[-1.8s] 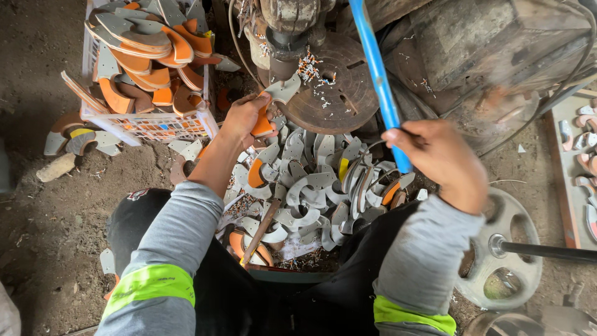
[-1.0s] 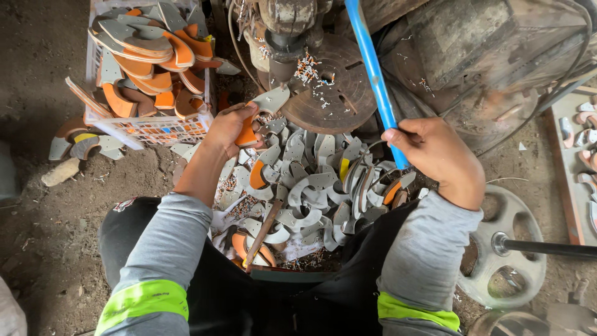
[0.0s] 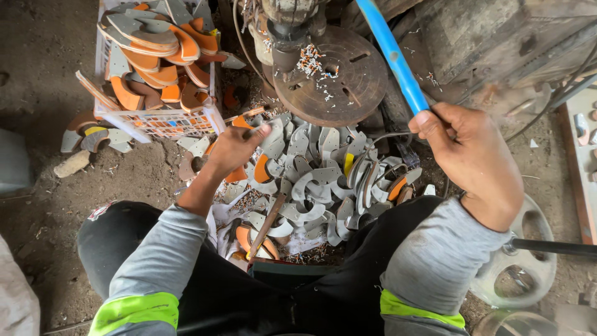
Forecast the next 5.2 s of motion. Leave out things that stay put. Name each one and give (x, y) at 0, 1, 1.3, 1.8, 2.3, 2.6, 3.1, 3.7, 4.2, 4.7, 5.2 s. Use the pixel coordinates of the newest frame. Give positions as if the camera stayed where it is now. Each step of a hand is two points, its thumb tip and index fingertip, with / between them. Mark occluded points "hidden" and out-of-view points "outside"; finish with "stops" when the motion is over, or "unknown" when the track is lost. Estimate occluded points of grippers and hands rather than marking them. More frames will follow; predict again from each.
blue drill press lever handle: (394, 56) (391, 56) (396, 56) (401, 57) (393, 58) (385, 52) (392, 51) (393, 68) (384, 63) (373, 71) (369, 72)
curved gray and orange piece: (261, 143) (292, 161) (283, 163) hidden hidden hidden hidden hidden hidden hidden hidden
curved gray and orange piece: (264, 163) (264, 163) (264, 163) (264, 163) (273, 152) (279, 152) (291, 115) (286, 90) stops
left hand: (265, 129)/(247, 155) (292, 179)/(300, 136) (279, 170)/(276, 161) (366, 272)/(373, 270) (268, 162)/(252, 150) (278, 165)/(267, 164) (279, 140)/(274, 122) (277, 113)/(274, 98) stops
right hand: (420, 119)/(415, 121) (417, 119)/(413, 119) (419, 118)/(414, 118) (422, 114)/(418, 114) (407, 123)/(410, 129) (411, 116)/(412, 120) (423, 108)/(419, 111) (418, 126)/(413, 129) (404, 126)/(411, 139) (383, 130)/(396, 141) (371, 124)/(382, 127)

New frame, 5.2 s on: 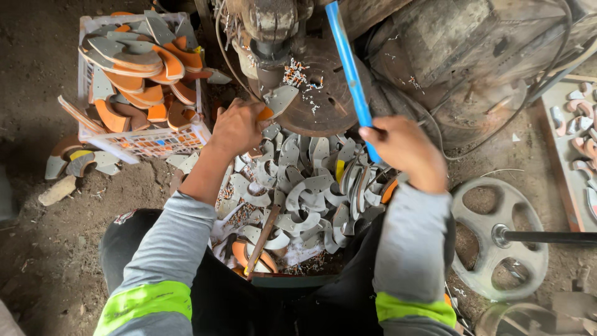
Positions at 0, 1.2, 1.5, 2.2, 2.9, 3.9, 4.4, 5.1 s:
blue drill press lever handle: (353, 80) (375, 63) (367, 81) (356, 76) (346, 71) (372, 63) (352, 80) (359, 85)
curved gray and orange piece: (273, 105) (259, 99) (264, 100) (264, 99) (266, 99) (252, 114) (249, 115) (244, 117)
left hand: (264, 127)/(263, 112) (257, 121)/(254, 102) (259, 122)/(256, 102) (258, 122)/(256, 104) (257, 122)/(256, 103) (243, 137)/(243, 123) (255, 139)/(244, 120) (252, 140)/(245, 121)
right hand: (358, 130)/(369, 132) (404, 122)/(411, 127) (378, 138)/(382, 136) (369, 133)/(378, 139) (348, 123)/(357, 125) (400, 129)/(400, 136) (362, 133)/(364, 136) (373, 138)/(382, 141)

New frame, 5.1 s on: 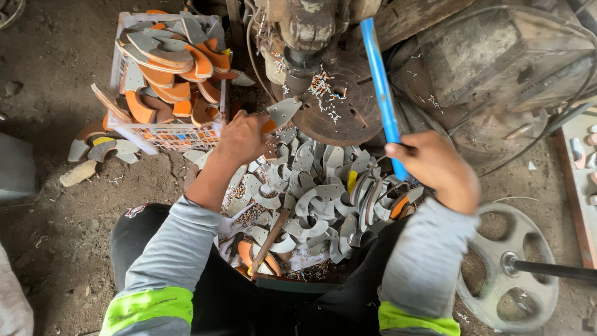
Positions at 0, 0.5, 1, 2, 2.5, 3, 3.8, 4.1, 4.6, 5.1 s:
blue drill press lever handle: (383, 97) (395, 96) (407, 82) (373, 93) (399, 93) (398, 96) (392, 93) (397, 97) (392, 98) (391, 99)
curved gray and orange piece: (277, 118) (275, 115) (272, 120) (273, 116) (110, 213) hidden hidden hidden hidden hidden
curved gray and brown piece: hidden hidden hidden (273, 146) (273, 146) (273, 146) (288, 145) (304, 166) (293, 115) (287, 109)
left hand: (271, 140)/(267, 121) (271, 141)/(264, 118) (266, 140)/(262, 122) (265, 136)/(265, 117) (120, 217)/(102, 229) (158, 173)/(149, 171) (279, 167)/(274, 164) (275, 184)/(269, 175) (278, 134)/(277, 115) (274, 131)/(274, 108)
right hand: (392, 150)/(400, 154) (401, 150)/(407, 151) (440, 146)/(436, 149) (374, 140)/(380, 142) (416, 144)/(410, 143) (417, 148)/(409, 149) (405, 148)/(412, 158) (410, 150)/(407, 155) (405, 150)/(403, 149) (406, 152)/(399, 150)

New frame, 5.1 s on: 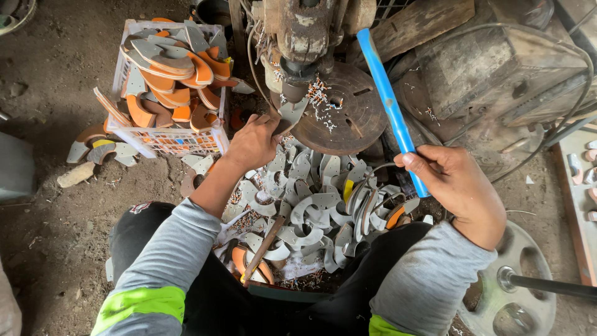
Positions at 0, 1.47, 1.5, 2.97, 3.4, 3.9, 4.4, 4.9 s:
blue drill press lever handle: (392, 111) (392, 111) (387, 111) (388, 110) (373, 106) (368, 101) (375, 110) (374, 107)
curved gray and brown piece: (287, 118) (285, 118) (285, 118) (281, 125) stops
left hand: (276, 138)/(276, 116) (271, 138)/(275, 119) (270, 138)/(276, 120) (264, 152)/(267, 132) (268, 151)/(268, 135) (269, 151)/(268, 133) (266, 152)/(269, 133) (264, 152)/(266, 136)
right hand: (405, 163)/(399, 161) (401, 163)/(403, 167) (399, 161)/(400, 166) (395, 161)/(399, 166) (372, 155)/(375, 155) (367, 151)/(375, 155) (372, 157)/(382, 166) (378, 157)/(387, 165)

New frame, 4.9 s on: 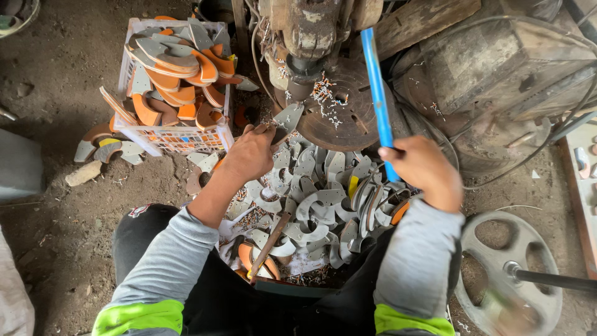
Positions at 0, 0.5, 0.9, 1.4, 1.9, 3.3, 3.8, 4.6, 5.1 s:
blue drill press lever handle: (379, 104) (378, 102) (411, 90) (408, 89) (408, 88) (406, 82) (412, 91) (409, 111) (373, 107)
curved gray and brown piece: (285, 123) (284, 125) (285, 126) (286, 172) (295, 192) (176, 156) hidden hidden hidden
curved gray and orange piece: hidden hidden (439, 189) (439, 189) (439, 189) (439, 189) (439, 189) (431, 179) (428, 176)
left hand: (269, 150)/(270, 133) (271, 148)/(271, 139) (270, 150)/(270, 139) (294, 163)/(302, 145) (303, 186)/(306, 174) (159, 144)/(170, 148) unknown
right hand: (383, 154)/(392, 161) (375, 150)/(384, 153) (438, 137)/(428, 144) (434, 138)/(424, 145) (431, 135)/(423, 143) (424, 132)/(423, 139) (425, 128)/(419, 134) (475, 165)/(455, 162) (428, 185)/(445, 179)

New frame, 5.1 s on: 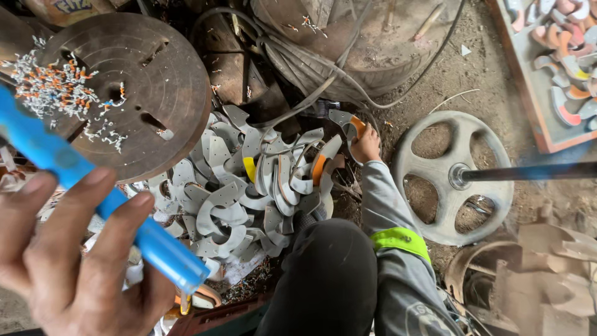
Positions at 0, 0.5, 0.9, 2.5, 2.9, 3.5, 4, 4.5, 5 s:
blue drill press lever handle: (89, 182) (88, 158) outside outside (95, 113) (159, 111) (175, 92) (181, 97) (175, 102)
curved gray and orange piece: (352, 122) (377, 153) (321, 253) (124, 165) (113, 155) (116, 155) stops
left hand: (157, 229)/(146, 196) (159, 225)/(152, 191) (97, 281)/(5, 233) (134, 192)/(120, 177) (117, 182)/(107, 165) (112, 180)/(108, 164) (115, 179)/(108, 160) (114, 176)/(111, 155) (107, 177)/(108, 153)
right hand: (353, 135)/(368, 120) (393, 169)/(390, 163) (358, 281)/(345, 264) unknown

